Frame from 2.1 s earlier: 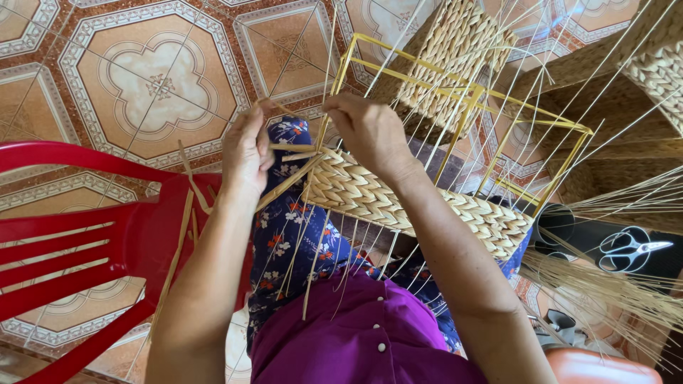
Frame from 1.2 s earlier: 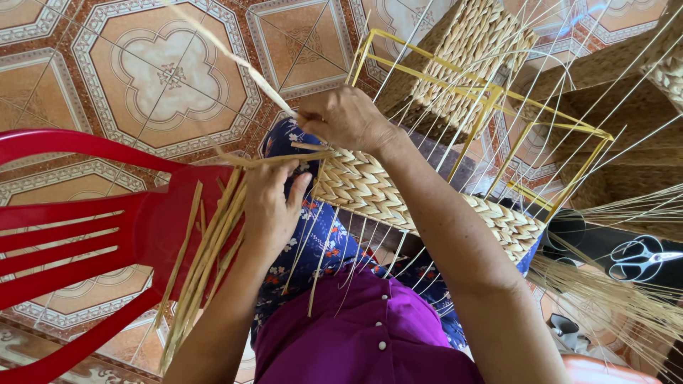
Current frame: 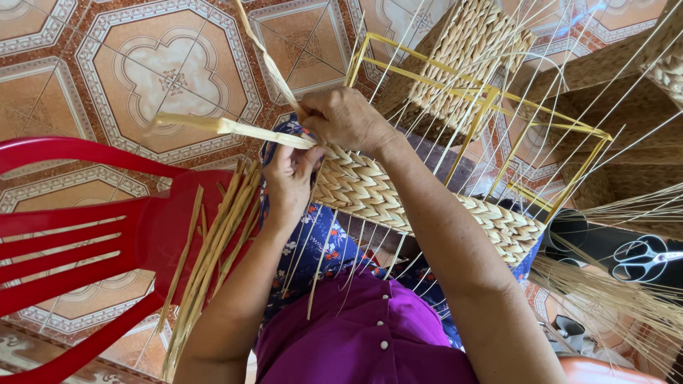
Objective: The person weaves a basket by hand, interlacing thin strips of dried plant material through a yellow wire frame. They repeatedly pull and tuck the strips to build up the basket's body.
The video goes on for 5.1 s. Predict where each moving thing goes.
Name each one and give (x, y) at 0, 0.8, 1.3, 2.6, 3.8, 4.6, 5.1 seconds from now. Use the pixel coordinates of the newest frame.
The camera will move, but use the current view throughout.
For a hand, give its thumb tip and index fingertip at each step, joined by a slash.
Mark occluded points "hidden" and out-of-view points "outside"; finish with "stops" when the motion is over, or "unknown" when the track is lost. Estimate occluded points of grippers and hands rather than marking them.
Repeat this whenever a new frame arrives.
dried plant strip: (267, 62) (244, 92) (252, 77) (393, 176) (456, 252) (426, 246) (482, 181)
left hand: (325, 148)/(318, 141) (323, 140)/(328, 139) (329, 146)/(339, 145) (339, 145)/(339, 145) (350, 148)/(361, 144) (346, 147)/(355, 150) (354, 148)/(356, 144)
right hand: (301, 121)/(307, 119) (349, 134)/(346, 121) (344, 135)/(351, 115) (399, 202)/(393, 184) (388, 159)/(396, 146) (350, 151)/(356, 147) (378, 137)/(379, 131)

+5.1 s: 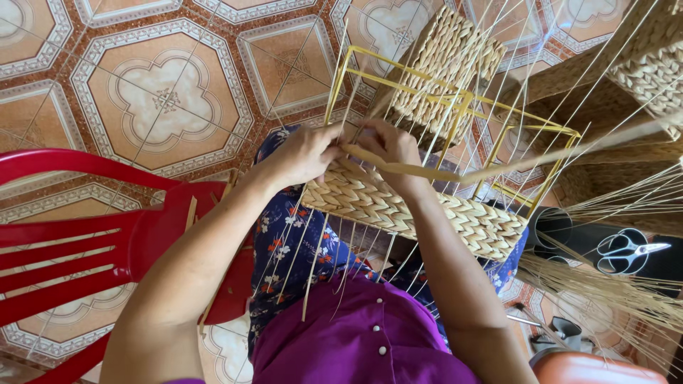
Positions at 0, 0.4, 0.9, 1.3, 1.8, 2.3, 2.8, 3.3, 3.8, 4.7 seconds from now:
dried plant strip: (464, 177) (471, 123) (473, 181) (444, 202) (432, 209) (445, 213) (476, 223) (390, 205) (419, 214) (467, 143)
left hand: (341, 151)/(343, 148) (339, 153)/(336, 156) (351, 141)/(353, 146) (322, 132)/(313, 132) (313, 141)/(315, 147) (357, 143)/(355, 140) (353, 149)/(350, 153) (347, 144)/(353, 147) (360, 142)/(357, 153) (363, 157)/(355, 160)
right hand: (364, 139)/(364, 134) (363, 164)/(358, 162) (384, 168)/(397, 173) (429, 207)/(437, 213) (443, 220)/(449, 219) (361, 214)/(368, 206) (406, 153)/(403, 151) (395, 146)/(381, 149) (403, 181)/(405, 183) (399, 159)/(389, 154)

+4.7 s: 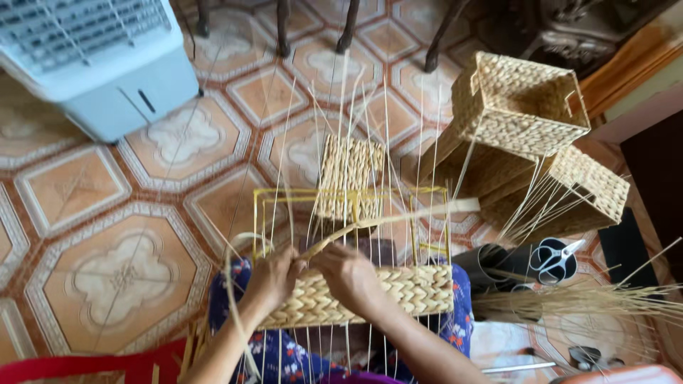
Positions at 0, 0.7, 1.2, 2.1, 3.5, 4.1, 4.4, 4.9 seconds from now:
dried plant strip: (374, 222) (401, 243) (360, 278) (361, 226) (348, 292) (385, 198) (367, 218) (378, 271)
left hand: (300, 261)/(295, 266) (303, 271)/(306, 277) (297, 245)/(300, 251) (308, 260)/(306, 256) (315, 245)/(313, 239) (315, 258)/(316, 255) (316, 254)/(320, 253) (329, 247)/(332, 252)
right hand: (322, 255)/(312, 254) (317, 261)/(312, 259) (373, 284)/(381, 269) (322, 263)/(323, 254) (359, 304)/(359, 288) (333, 251)/(331, 245) (355, 241)/(349, 244) (379, 273)/(393, 278)

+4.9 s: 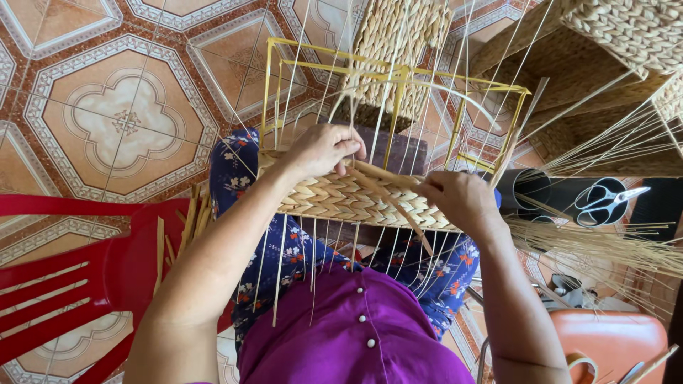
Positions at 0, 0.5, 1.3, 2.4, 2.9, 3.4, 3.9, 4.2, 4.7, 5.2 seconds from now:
dried plant strip: (411, 183) (391, 178) (390, 200) (444, 186) (399, 93) (388, 99) (403, 123) (445, 194) (479, 193) (419, 192)
left hand: (360, 145)/(361, 152) (361, 162)/(367, 152) (365, 158)/(366, 160) (376, 168)/(379, 152) (373, 168)/(367, 162) (372, 153)/(377, 151) (373, 136)/(378, 138) (277, 100)/(283, 96) (382, 179)/(397, 166) (391, 164)/(392, 162)
right hand: (413, 186)/(427, 194) (398, 194)/(391, 188) (412, 165)/(413, 142) (489, 193)/(492, 183) (397, 146)/(405, 136) (402, 146)/(398, 128) (410, 166)/(403, 162) (478, 194)/(485, 193) (431, 191)/(429, 184) (411, 153)/(408, 149)

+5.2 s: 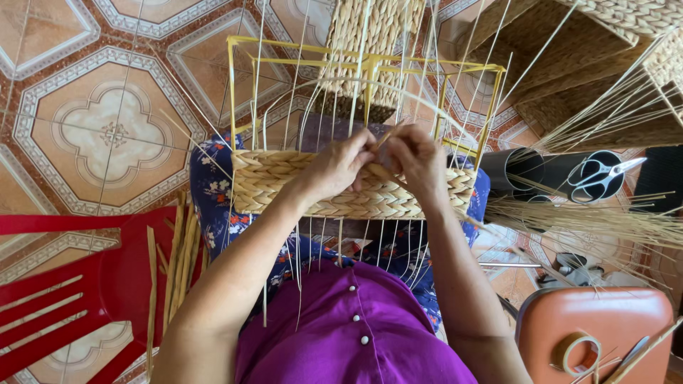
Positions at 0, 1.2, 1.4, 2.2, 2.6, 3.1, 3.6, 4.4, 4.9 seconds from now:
long dried plant strip: hidden (158, 279) (166, 265) (462, 234) (496, 226) (538, 215) (535, 198) (527, 199) (533, 275)
left hand: (370, 157)/(371, 155) (157, 243)/(147, 242) (165, 247)/(157, 248) (408, 236)/(408, 215) (379, 154)/(375, 151) (379, 161)/(375, 157) (375, 174)/(375, 169) (394, 153)/(387, 161) (392, 157)/(391, 161)
right hand: (388, 145)/(385, 140) (479, 180)/(474, 177) (476, 183)/(472, 180) (531, 211)/(516, 208) (510, 238)/(514, 236) (407, 164)/(410, 160) (387, 163)/(398, 165) (420, 162)/(421, 158) (415, 162)/(412, 156)

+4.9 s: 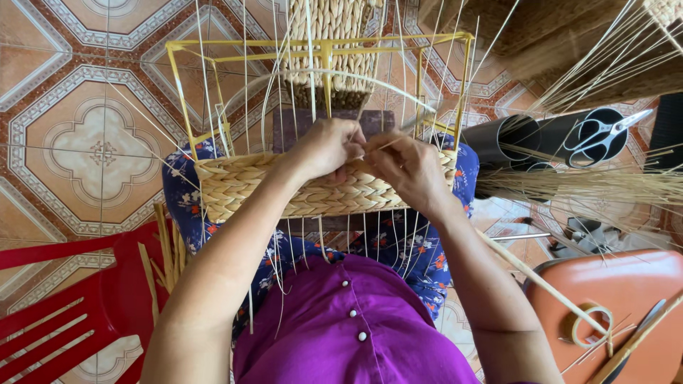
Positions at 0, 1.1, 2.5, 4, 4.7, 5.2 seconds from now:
long dried plant strip: (512, 259) (491, 161) (515, 156) (488, 219) (517, 216) (511, 80)
left hand: (358, 149)/(359, 154) (378, 150)/(373, 155) (373, 142)/(371, 136) (400, 152)/(405, 154) (394, 140)/(391, 136) (404, 144)/(400, 145)
right hand: (375, 153)/(372, 147) (395, 155)/(396, 148) (413, 160)/(423, 157) (433, 159)/(444, 148) (423, 180)/(432, 173) (436, 141)/(432, 137)

